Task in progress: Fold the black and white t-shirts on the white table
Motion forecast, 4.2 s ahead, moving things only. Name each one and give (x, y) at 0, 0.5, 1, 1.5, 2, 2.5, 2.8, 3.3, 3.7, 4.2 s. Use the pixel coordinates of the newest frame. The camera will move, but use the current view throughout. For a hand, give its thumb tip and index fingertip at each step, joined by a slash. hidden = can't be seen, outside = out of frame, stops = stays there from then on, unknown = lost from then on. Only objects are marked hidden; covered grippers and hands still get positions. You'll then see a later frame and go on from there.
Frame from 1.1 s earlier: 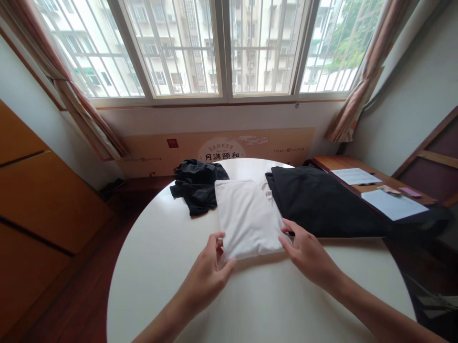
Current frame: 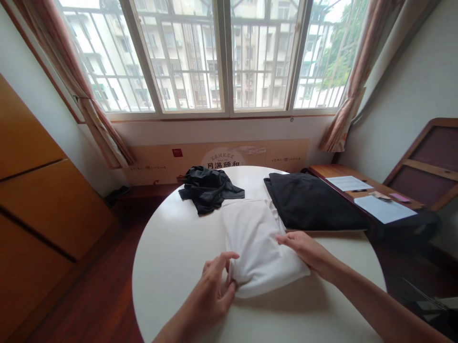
white t-shirt: (261, 245) (262, 252) (260, 257) (255, 256) (308, 183) (299, 186) (300, 187) (306, 192) stops
black Nike t-shirt: (208, 191) (208, 191) (208, 191) (208, 191) (208, 191) (208, 191) (208, 191) (208, 191) (208, 191) (221, 182)
left hand: (234, 284)/(236, 259) (239, 293)/(240, 271) (235, 227)/(226, 227) (241, 216)/(240, 213) (283, 164)/(280, 165) (291, 200)/(287, 192) (293, 207)/(286, 198) (294, 219)/(304, 218) (242, 194)/(244, 190) (219, 162)/(222, 166)

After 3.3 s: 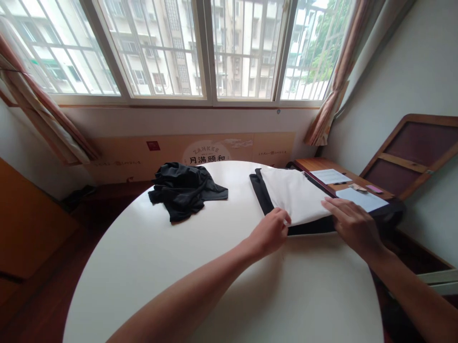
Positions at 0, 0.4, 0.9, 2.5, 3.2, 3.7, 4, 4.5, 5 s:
black Nike t-shirt: (185, 192) (185, 192) (196, 186) (233, 197) (232, 247) (233, 235) (233, 207) (233, 211) (232, 199)
left hand: (283, 227)/(293, 225) (223, 198)/(227, 193) (192, 162)/(197, 166) (221, 199)/(223, 197) (224, 198)/(230, 189) (190, 208)/(185, 207) (183, 173)/(182, 168) (227, 259)/(232, 235) (185, 183)/(184, 178)
right hand: (337, 215)/(320, 205) (327, 222)/(312, 210) (220, 205)/(220, 186) (273, 192)/(265, 178) (307, 181)/(289, 179) (281, 197)/(283, 193) (273, 164)/(272, 159) (256, 226)/(259, 216) (260, 175)/(258, 177)

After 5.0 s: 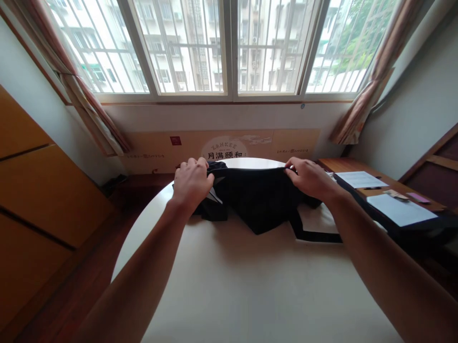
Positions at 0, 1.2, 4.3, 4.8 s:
black Nike t-shirt: (254, 195) (257, 255) (253, 241) (246, 241)
left hand: (209, 177)/(208, 172) (175, 257)/(179, 247) (302, 161)/(300, 162) (241, 176)/(235, 169)
right hand: (285, 172)/(283, 174) (356, 314)/(334, 298) unknown

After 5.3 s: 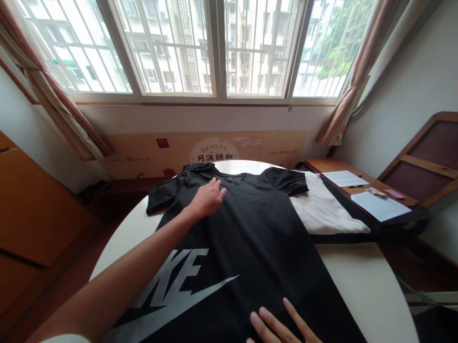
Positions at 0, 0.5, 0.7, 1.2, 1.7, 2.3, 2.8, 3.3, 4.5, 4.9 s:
black Nike t-shirt: (236, 248) (236, 248) (236, 248) (238, 248) (240, 247) (218, 253) (208, 267) (208, 267) (208, 267) (230, 220)
left hand: (224, 193)/(219, 182) (242, 246)/(240, 222) (233, 235)/(228, 215) (234, 237)/(228, 215) (233, 238)/(227, 216) (226, 233)/(219, 210) (219, 220)/(217, 208) (219, 221)/(218, 208) (250, 178)/(249, 170) (253, 166)/(252, 168)

